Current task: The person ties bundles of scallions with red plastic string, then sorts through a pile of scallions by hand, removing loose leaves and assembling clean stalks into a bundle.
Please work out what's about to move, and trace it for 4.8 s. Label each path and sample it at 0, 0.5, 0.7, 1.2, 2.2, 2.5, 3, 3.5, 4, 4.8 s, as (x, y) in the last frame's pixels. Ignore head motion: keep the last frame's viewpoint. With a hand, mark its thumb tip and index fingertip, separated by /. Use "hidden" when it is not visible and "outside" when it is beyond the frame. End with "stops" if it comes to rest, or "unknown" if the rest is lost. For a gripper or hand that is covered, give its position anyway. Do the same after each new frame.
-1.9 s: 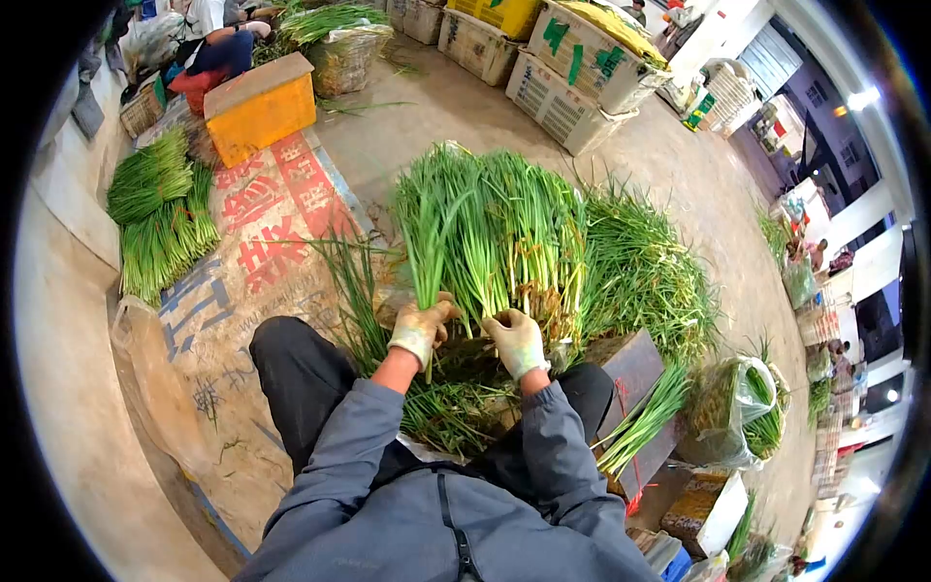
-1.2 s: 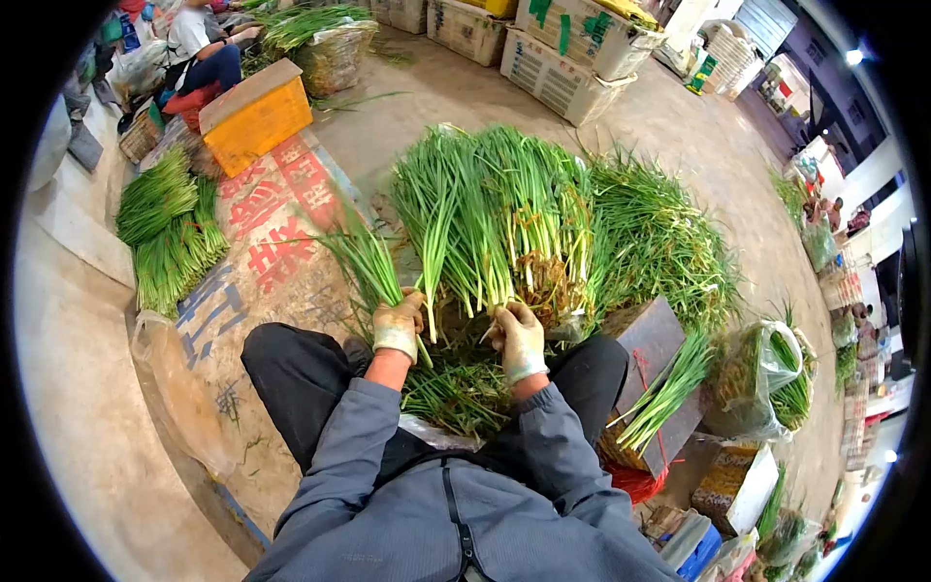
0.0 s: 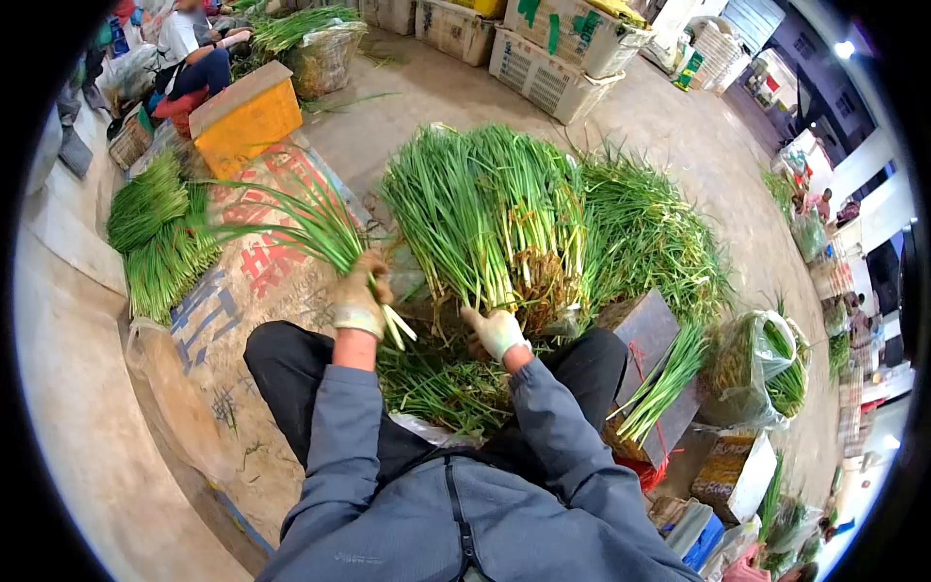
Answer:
bunch of cleaned scallions: (335, 244) (427, 276) (423, 274) (420, 273) (434, 274) (420, 274) (413, 280) (415, 279) (392, 289) (314, 276)
left hand: (372, 256)/(375, 256) (453, 313)/(442, 312) (449, 311)/(437, 310) (451, 312)/(437, 313) (458, 306)/(456, 312) (448, 293)/(453, 298) (431, 296)/(438, 295) (445, 309)/(446, 305) (418, 308)/(422, 304) (354, 287)/(359, 292)
right hand: (467, 316)/(475, 329) (458, 331)/(455, 336) (467, 320)/(461, 328) (469, 324)/(466, 327) (469, 329)/(465, 330) (488, 357)/(480, 356) (659, 380)/(643, 368) (423, 251)/(433, 243) (465, 244)/(463, 246) (447, 364)/(446, 362)

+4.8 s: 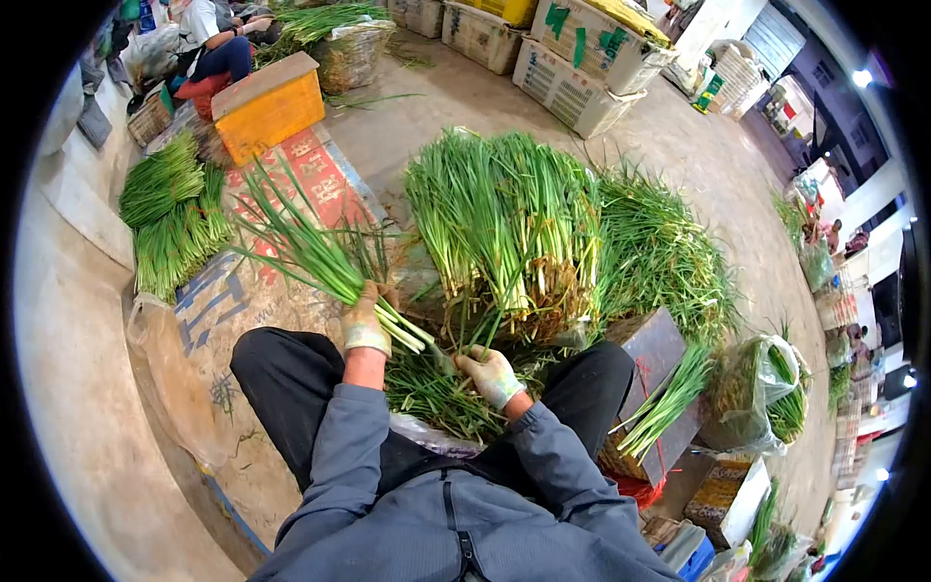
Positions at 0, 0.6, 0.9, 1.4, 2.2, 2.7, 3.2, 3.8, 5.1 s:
bunch of cleaned scallions: (329, 265) (384, 256) (428, 262) (444, 276) (429, 282) (388, 266) (407, 264) (361, 256) (450, 272)
left hand: (369, 279)/(372, 285) (417, 279)/(418, 284) (456, 300)/(455, 298) (474, 311)/(469, 312) (452, 312)/(452, 319) (420, 288)/(411, 285) (433, 309)/(425, 288) (400, 273)/(400, 275) (475, 312)/(474, 316)
right hand: (455, 365)/(454, 363) (505, 293)/(514, 292) (498, 294)/(511, 293) (483, 332)/(481, 336) (464, 328)/(470, 328) (469, 359)/(477, 355) (444, 287)/(446, 258) (494, 340)/(495, 317) (476, 351)/(479, 347)

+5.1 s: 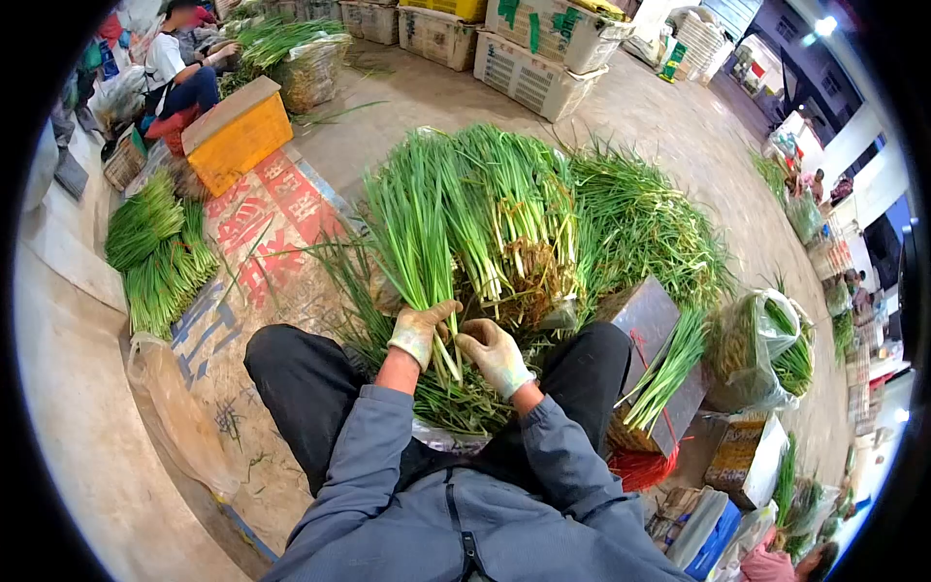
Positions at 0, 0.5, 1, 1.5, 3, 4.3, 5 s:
bunch of cleaned scallions: (423, 266) (397, 271) (388, 272) (334, 260) (368, 250) (407, 248) (338, 267)
left hand: (453, 302)/(454, 306) (427, 298)/(426, 300) (425, 295)/(425, 299) (381, 281)/(378, 275) (415, 285)/(409, 279) (432, 307)/(422, 281) (377, 282)/(373, 271)
right hand: (459, 340)/(463, 337) (443, 346)/(445, 339) (449, 338)/(451, 335) (480, 388)/(483, 379) (497, 278)/(501, 282) (431, 296)/(437, 297) (491, 306)/(488, 309)

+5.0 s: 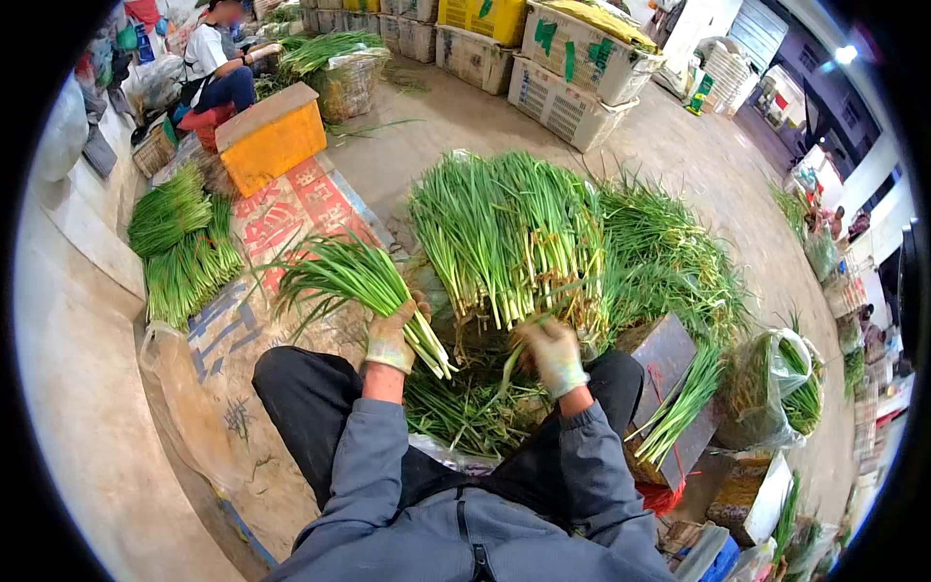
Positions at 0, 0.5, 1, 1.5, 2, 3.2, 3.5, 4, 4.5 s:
bunch of cleaned scallions: (374, 284) (422, 274) (418, 263) (410, 277) (356, 261) (434, 275) (443, 267) (424, 293) (366, 272)
left hand: (412, 302)/(408, 292) (448, 327)/(444, 308) (445, 326)/(440, 304) (444, 314)/(441, 309) (410, 299)/(399, 287) (470, 324)/(441, 318) (469, 334)/(455, 312) (454, 327)/(453, 334) (419, 306)/(412, 297)
right hand: (522, 336)/(518, 338) (453, 321)/(459, 303) (516, 294)/(518, 288) (529, 306)/(527, 295) (493, 341)/(503, 336) (466, 344)/(479, 325) (466, 347)/(473, 340) (470, 342)/(474, 332) (485, 440)/(490, 429)

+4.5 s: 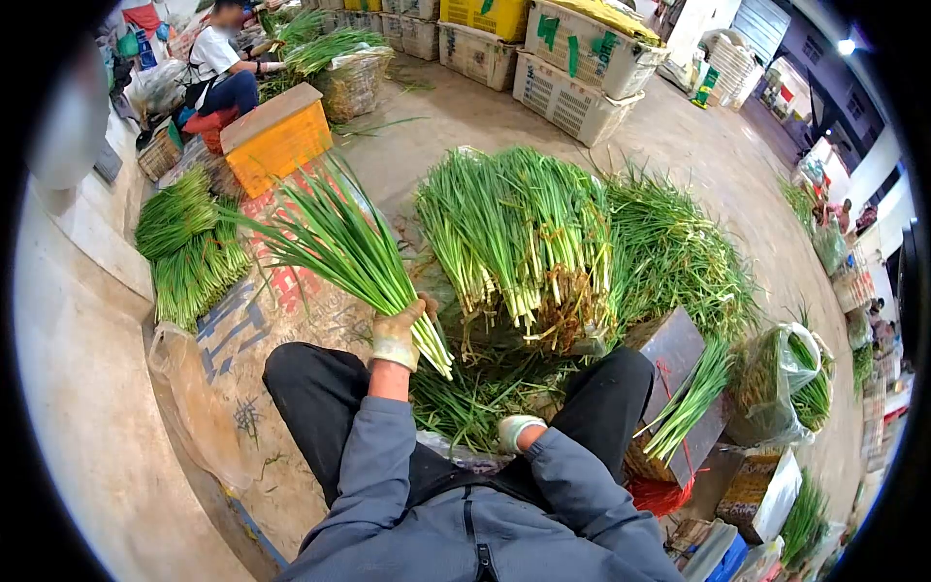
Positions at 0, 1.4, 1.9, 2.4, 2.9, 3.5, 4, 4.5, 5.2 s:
bunch of cleaned scallions: (371, 269) (449, 275) (459, 277) (458, 276) (480, 269) (464, 277) (624, 314) (777, 411) (699, 398)
left hand: (424, 303)/(417, 294) (478, 340)/(475, 307) (486, 350)/(480, 317) (484, 348)/(483, 312) (493, 356)/(492, 321) (485, 348)/(483, 317) (568, 392)/(585, 353) (616, 408)/(618, 404) (447, 197)/(447, 187)
right hand: (492, 436)/(498, 425) (514, 318)/(517, 308) (485, 332)/(486, 323) (531, 314)/(535, 307) (496, 336)/(499, 325) (571, 304)/(577, 298) (580, 366)/(598, 342) (749, 413)/(748, 414) (715, 383)/(745, 380)

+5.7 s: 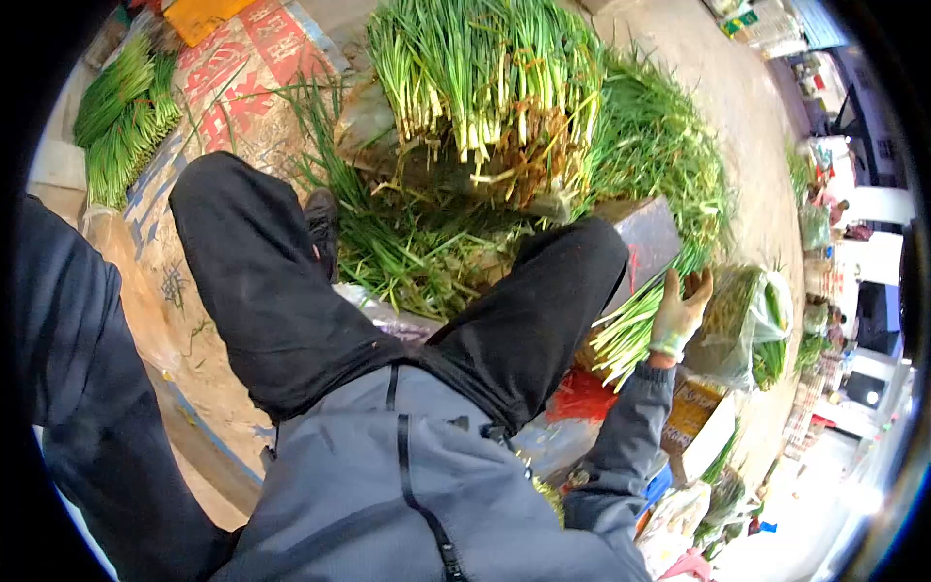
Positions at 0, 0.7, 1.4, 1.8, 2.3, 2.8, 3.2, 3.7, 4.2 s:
small bunch of scallion stalks: hidden hidden hidden (398, 74) (398, 78) (325, 92) (327, 85) (270, 93) (320, 96)
left hand: outside outside (389, 114)/(388, 120) (400, 147)/(393, 144) (402, 118)/(407, 121) (338, 98)/(342, 103) (348, 107)/(347, 100) (278, 101)/(280, 97) (353, 107)/(352, 118)
right hand: (673, 273)/(708, 270) (428, 178)/(434, 175) (416, 130)/(423, 132) (392, 114)/(413, 121) (414, 123)/(415, 133) (413, 267)/(422, 270) (370, 148)/(389, 139) (378, 214)/(384, 209) (381, 141)/(392, 150)

